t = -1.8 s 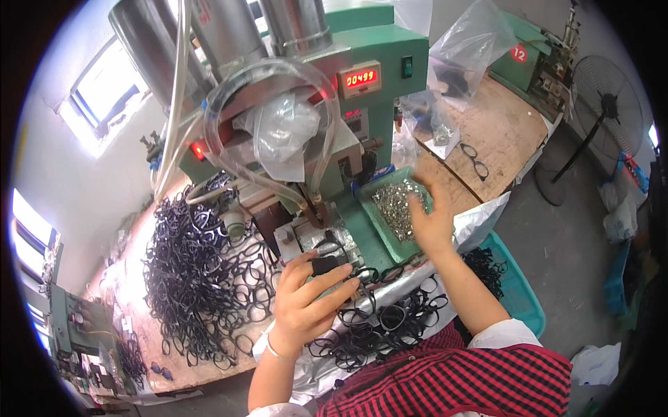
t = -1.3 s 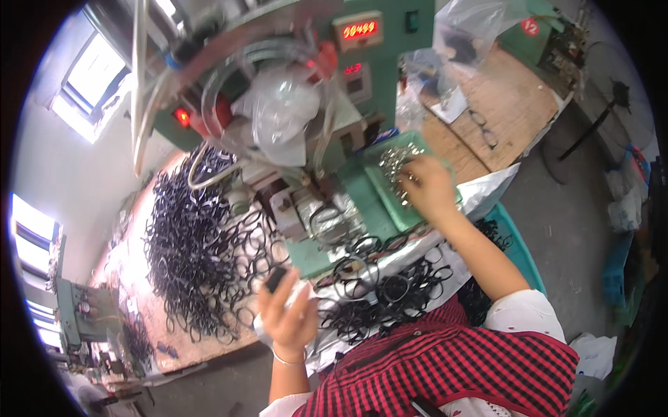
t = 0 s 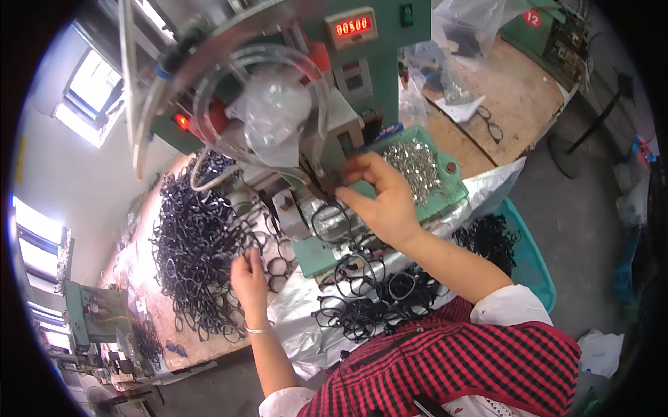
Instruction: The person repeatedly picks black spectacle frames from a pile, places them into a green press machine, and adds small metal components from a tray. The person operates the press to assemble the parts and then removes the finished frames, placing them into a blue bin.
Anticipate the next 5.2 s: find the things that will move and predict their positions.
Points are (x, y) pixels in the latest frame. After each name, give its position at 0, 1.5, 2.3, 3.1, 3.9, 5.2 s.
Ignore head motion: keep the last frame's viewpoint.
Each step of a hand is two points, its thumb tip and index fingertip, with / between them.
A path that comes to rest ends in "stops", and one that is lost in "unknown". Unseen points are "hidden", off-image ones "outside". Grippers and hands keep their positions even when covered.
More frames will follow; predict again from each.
black spectacle frame: (254, 246) (343, 245) (343, 245) hidden hidden hidden
black spectacle frame: hidden hidden (216, 246) (252, 300) (344, 247) (344, 247)
small metal component: hidden (416, 157) (387, 190) (330, 200) hidden hidden
small metal component: hidden hidden hidden hidden (422, 166) (336, 189)
left hand: (254, 254)/(253, 257) (192, 337)/(187, 330) (208, 241)/(216, 230) (231, 275)/(254, 268) (295, 299)/(300, 294) (250, 271)/(268, 268)
right hand: (341, 192)/(344, 167) (418, 163)/(416, 156) (402, 195)/(398, 185) (338, 206)/(335, 167) (424, 170)/(422, 164) (340, 195)/(345, 164)

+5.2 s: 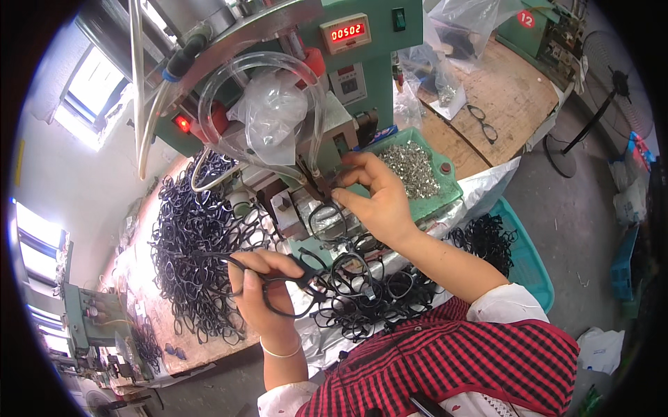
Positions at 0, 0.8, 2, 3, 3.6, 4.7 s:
black spectacle frame: (261, 281) (214, 283) (339, 244) (342, 245) (342, 245) hidden
black spectacle frame: hidden hidden hidden hidden (226, 251) (230, 228)
small metal component: (333, 189) (318, 195) hidden hidden hidden hidden
small metal component: hidden hidden hidden (455, 188) (332, 189) (325, 199)
left hand: (249, 268)/(267, 265) (197, 262)/(222, 249) (341, 226)/(358, 241) (220, 272)/(218, 273) (225, 246)/(229, 244) (229, 231)/(231, 217)
right hand: (337, 194)/(341, 164) (321, 201)/(331, 162) (402, 170)/(404, 164) (455, 192)/(455, 183) (337, 194)/(343, 162) (329, 205)/(333, 167)

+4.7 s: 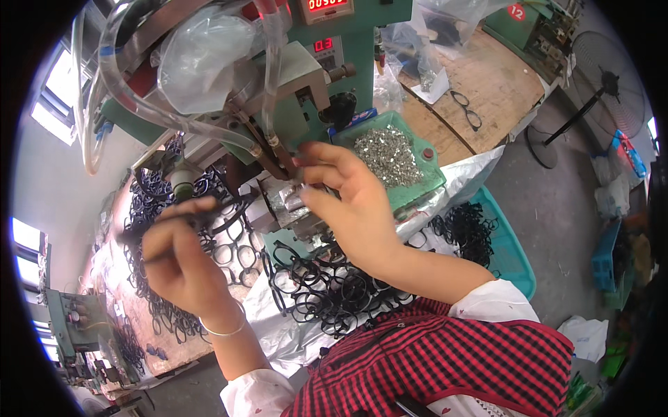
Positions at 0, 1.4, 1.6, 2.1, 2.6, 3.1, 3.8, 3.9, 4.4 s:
black spectacle frame: (192, 225) (317, 235) (317, 235) (317, 235) hidden hidden hidden hidden hidden
black spectacle frame: hidden hidden hidden hidden (173, 195) (298, 231) (307, 227) (306, 227) (315, 240)
small metal component: hidden hidden (385, 144) (306, 169) (290, 185) hidden hidden hidden hidden
left hand: (190, 229)/(192, 212) (290, 309)/(285, 307) (308, 325)/(304, 328) (302, 310)/(304, 310) (169, 202)/(164, 182) (305, 261)/(306, 247) (322, 256)/(326, 244) (320, 271)/(318, 255) (209, 265)/(207, 261)
right hand: (303, 194)/(308, 152) (391, 141)/(388, 134) (389, 149)/(386, 141) (311, 173)/(314, 141) (296, 189)/(306, 146) (386, 202)/(392, 176) (379, 144)/(378, 138) (396, 130)/(395, 126) (388, 141)/(387, 133)

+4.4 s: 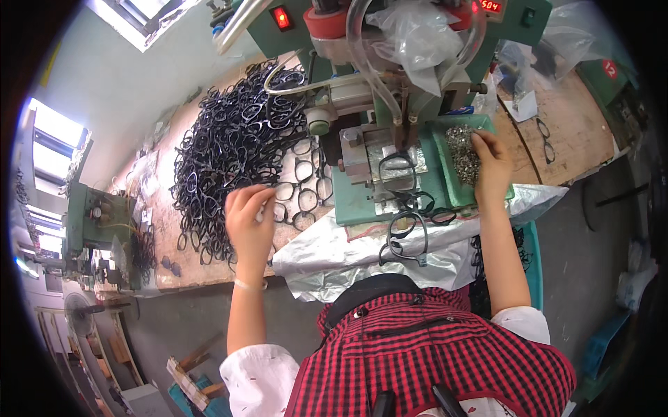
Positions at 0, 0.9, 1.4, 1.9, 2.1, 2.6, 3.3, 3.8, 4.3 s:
black spectacle frame: hidden (283, 182) (265, 131) (261, 173) (274, 125) (271, 133) (384, 200) (404, 206) (404, 206)
small metal component: (473, 133) (408, 143) (393, 145) (413, 142) (397, 149) (387, 146) hidden hidden hidden
left hand: (271, 197)/(271, 192) (277, 183)/(278, 186) (269, 131)/(272, 105) (265, 180)/(266, 151) (275, 131)/(276, 108) (285, 133)/(281, 113) (400, 218)/(410, 211) (240, 200)/(234, 191) (235, 187)/(235, 186)
right hand: (477, 140)/(477, 134) (412, 149)/(421, 124) (398, 151)/(411, 121) (420, 151)/(421, 140) (412, 154)/(415, 143) (400, 151)/(418, 107) (457, 158)/(458, 145) (493, 148)/(489, 146) (493, 162)/(493, 155)

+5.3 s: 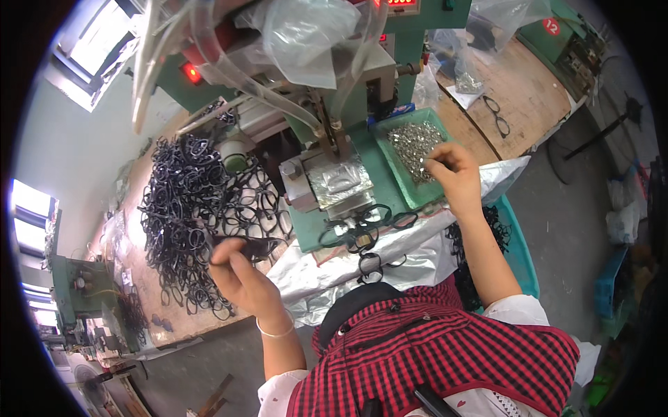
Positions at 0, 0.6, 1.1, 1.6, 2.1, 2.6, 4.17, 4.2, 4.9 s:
black spectacle frame: (236, 247) (210, 175) (333, 214) (353, 222) (353, 222) (353, 222) hidden hidden hidden
black spectacle frame: hidden hidden hidden hidden hidden (192, 232) (350, 221) stops
small metal component: (424, 162) (333, 164) hidden hidden hidden hidden hidden hidden hidden
left hand: (228, 248)/(231, 241) (188, 194)/(193, 165) (357, 248)/(366, 228) (222, 262)/(210, 252) (178, 241)/(181, 240) (190, 235)/(189, 237) (291, 249)/(280, 230) (267, 248)/(252, 232) (190, 273)/(186, 263)
right hand: (424, 163)/(427, 156) (337, 172)/(349, 131) (441, 163)/(446, 140) (428, 148)/(429, 142) (423, 141)/(422, 132) (409, 159)/(408, 147) (419, 154)/(423, 144) (421, 152)/(424, 144) (464, 170)/(464, 163)

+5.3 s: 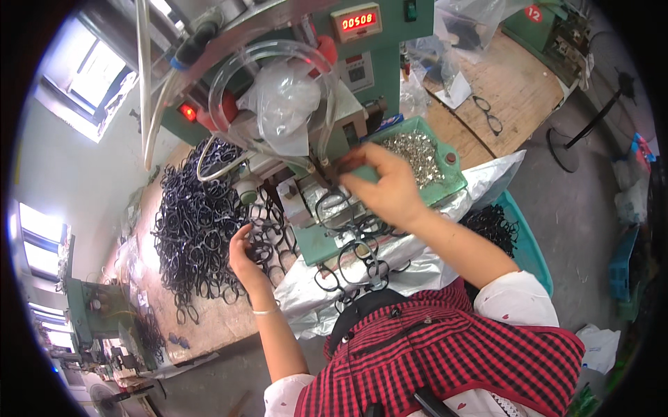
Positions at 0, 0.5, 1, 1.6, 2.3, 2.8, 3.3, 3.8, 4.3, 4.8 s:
black spectacle frame: (259, 240) (217, 258) (349, 227) (349, 235) (349, 235) (349, 235) hidden hidden hidden hidden
black spectacle frame: hidden hidden hidden hidden (212, 257) (272, 240) (350, 264) (358, 232) (349, 236) (349, 236)
small metal component: hidden hidden hidden (407, 159) (429, 176) (341, 176) hidden hidden hidden hidden
small metal component: hidden hidden hidden hidden hidden hidden hidden hidden (394, 144) (455, 179)
left hand: (238, 241)/(248, 229) (215, 269)/(210, 249) (356, 249)/(363, 236) (204, 291)/(188, 282) (221, 257)/(216, 253) (257, 233)/(262, 230) (336, 227)/(351, 244) (353, 226)/(369, 240) (250, 243)/(245, 240) (227, 238)/(230, 238)
right hand: (350, 178)/(349, 163) (335, 185)/(339, 146) (401, 176)/(400, 168) (410, 165)/(408, 159) (430, 182)/(431, 175) (344, 184)/(347, 153) (374, 179)/(370, 154) (400, 157)/(402, 150) (399, 151)/(397, 145) (456, 185)/(457, 179)

